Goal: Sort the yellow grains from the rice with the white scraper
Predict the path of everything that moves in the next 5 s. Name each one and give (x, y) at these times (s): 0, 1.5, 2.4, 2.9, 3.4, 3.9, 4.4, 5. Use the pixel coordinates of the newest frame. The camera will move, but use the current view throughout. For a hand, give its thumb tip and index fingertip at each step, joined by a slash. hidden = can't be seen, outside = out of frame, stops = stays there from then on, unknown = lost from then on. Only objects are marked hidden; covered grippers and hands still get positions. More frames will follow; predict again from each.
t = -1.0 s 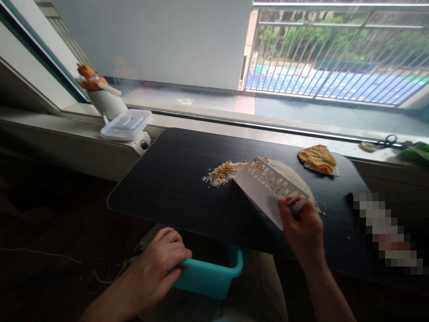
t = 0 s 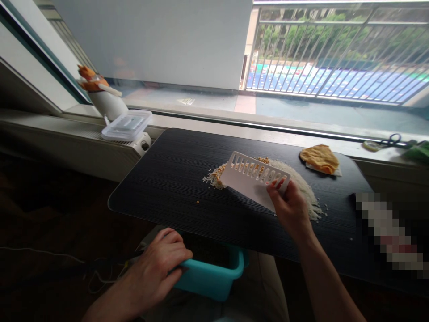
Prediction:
white slotted scraper: (254, 180) (255, 189) (256, 184) (252, 186) (231, 203) (238, 191) (265, 181) (254, 179)
right hand: (268, 185)/(271, 187) (272, 197)/(274, 199) (271, 189)/(274, 191) (269, 191)/(272, 193) (249, 210)/(248, 210) (254, 200)/(258, 202) (276, 188)/(281, 191) (267, 185)/(272, 188)

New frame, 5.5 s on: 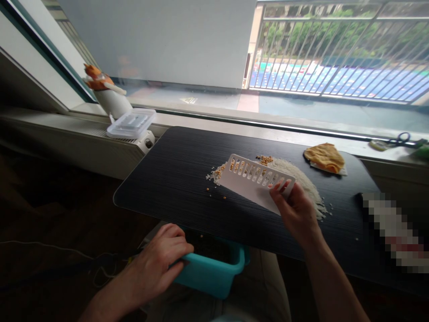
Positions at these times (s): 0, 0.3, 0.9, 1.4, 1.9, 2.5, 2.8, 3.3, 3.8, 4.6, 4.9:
white slotted scraper: (255, 182) (262, 206) (231, 193) (258, 178) (256, 178) (250, 182) (249, 184) (247, 191) (221, 211) (249, 176) (248, 178)
teal plastic container: (209, 264) (209, 263) (200, 261) (206, 263) (206, 262) (206, 261) (205, 261) (201, 260) (194, 258) (201, 259) (201, 259)
left hand: (180, 257)/(193, 261) (180, 256)/(193, 261) (171, 256)/(184, 261) (178, 256)/(189, 261) (177, 256)/(189, 261) (178, 255)/(189, 260) (179, 255)/(190, 258) (174, 254)/(188, 258) (166, 255)/(181, 256) (174, 254)/(184, 259) (174, 253)/(185, 259)
right hand: (271, 189)/(274, 190) (281, 215)/(282, 214) (249, 200)/(247, 199) (270, 186)/(273, 189) (270, 183)/(273, 185) (265, 185)/(268, 188) (266, 188)/(269, 190) (266, 197)/(267, 199) (242, 209)/(242, 210) (262, 183)/(265, 185) (263, 184)/(266, 186)

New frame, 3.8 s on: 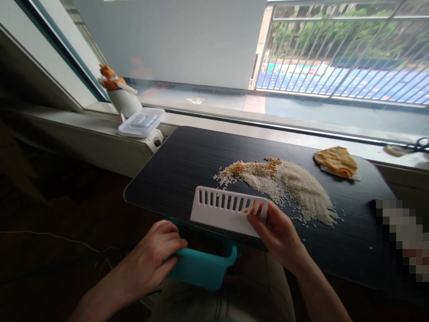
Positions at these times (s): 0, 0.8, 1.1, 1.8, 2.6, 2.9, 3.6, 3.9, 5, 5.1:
white slotted scraper: (229, 211) (257, 178) (256, 179) (254, 182) (221, 204) (257, 198) (261, 175) (252, 169) (255, 175) (257, 176)
teal plastic container: (200, 257) (208, 258) (208, 259) (207, 258) (194, 253) (197, 263) (212, 261) (221, 257) (220, 260) (220, 261)
left hand: (173, 252)/(187, 255) (181, 252)/(191, 258) (181, 251)/(191, 257) (181, 251)/(192, 257) (170, 248)/(183, 251) (169, 258)/(183, 262) (177, 263)/(197, 260) (188, 257)/(206, 258) stops
right hand: (251, 211)/(250, 212) (271, 185)/(274, 188) (271, 186)/(274, 188) (269, 188)/(271, 189) (240, 210)/(238, 209) (276, 208)/(277, 207) (279, 182)/(281, 189) (267, 174)/(267, 178) (271, 178)/(272, 181) (274, 180)/(275, 183)

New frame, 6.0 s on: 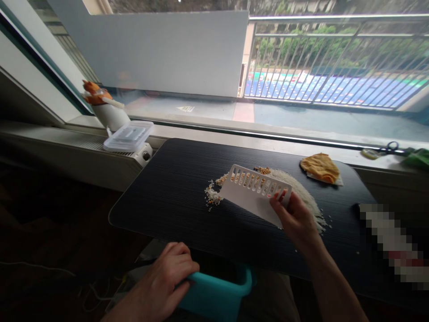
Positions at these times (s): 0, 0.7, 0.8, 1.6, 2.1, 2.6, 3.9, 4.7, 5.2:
white slotted scraper: (255, 192) (236, 183) (237, 184) (245, 198) (250, 246) (159, 216) (235, 211) (258, 182) (255, 194)
teal plastic container: (214, 283) (210, 285) (209, 285) (205, 285) (201, 287) (158, 267) (191, 285) (203, 282) (207, 283)
left hand: (185, 280)/(197, 284) (179, 282)/(192, 285) (178, 281)/(191, 285) (176, 276)/(190, 280) (173, 275)/(186, 278) (131, 270)/(146, 266) (164, 274)/(176, 278) (170, 279)/(181, 284) (175, 280)/(187, 284)
right hand: (270, 198)/(272, 200) (252, 185)/(255, 187) (253, 186)/(256, 188) (262, 202)/(265, 203) (275, 252)/(270, 244) (181, 217)/(180, 217) (251, 222)/(250, 219) (272, 191)/(276, 192) (271, 205)/(272, 205)

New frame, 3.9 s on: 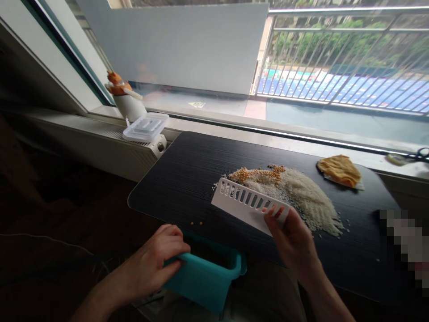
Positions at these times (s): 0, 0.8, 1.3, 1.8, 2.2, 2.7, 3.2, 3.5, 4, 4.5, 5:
white slotted scraper: (249, 205) (274, 178) (270, 190) (276, 206) (285, 247) (254, 222) (279, 207) (276, 208) (276, 215) (278, 214) (268, 211)
teal plastic container: (203, 270) (214, 269) (218, 270) (221, 274) (222, 278) (219, 278) (209, 272) (209, 273) (209, 272) (211, 273) (208, 271)
left hand: (178, 257)/(189, 262) (183, 262)/(194, 267) (188, 263)/(200, 268) (192, 263)/(206, 265) (197, 262)/(205, 270) (194, 264)/(205, 267) (182, 258)/(194, 262) (183, 257)/(195, 261) stops
right hand: (265, 216)/(264, 213) (289, 188)/(292, 190) (286, 202)/(287, 202) (296, 220)/(295, 216) (313, 257)/(309, 252) (278, 237)/(273, 234) (298, 217)/(300, 216) (296, 218)/(297, 217) (299, 227)/(300, 224) (297, 228)/(299, 226) (288, 222)/(290, 222)

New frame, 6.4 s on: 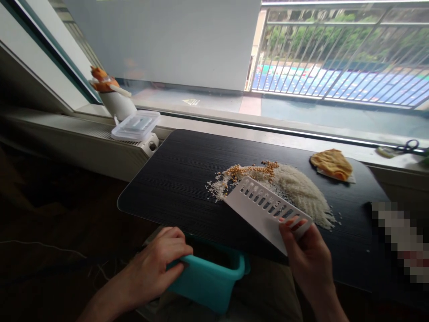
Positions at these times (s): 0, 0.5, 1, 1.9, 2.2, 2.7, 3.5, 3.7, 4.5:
white slotted scraper: (266, 212) (264, 195) (265, 200) (265, 206) (255, 209) (244, 205) (278, 185) (268, 183) (268, 191)
teal plastic container: (207, 271) (208, 271) (209, 272) (209, 272) (209, 271) (208, 271) (219, 274) stops
left hand: (178, 260)/(190, 265) (181, 260)/(192, 265) (183, 259)/(191, 266) (183, 259)/(193, 265) (183, 259)/(193, 264) (183, 258)/(194, 263) (186, 266)/(201, 268) stops
right hand: (280, 224)/(285, 226) (280, 206)/(284, 207) (283, 207)/(285, 208) (284, 212)/(287, 212) (275, 217)/(275, 216) (262, 218)/(264, 220) (292, 200)/(298, 201) (282, 198)/(283, 192) (287, 204)/(284, 200)

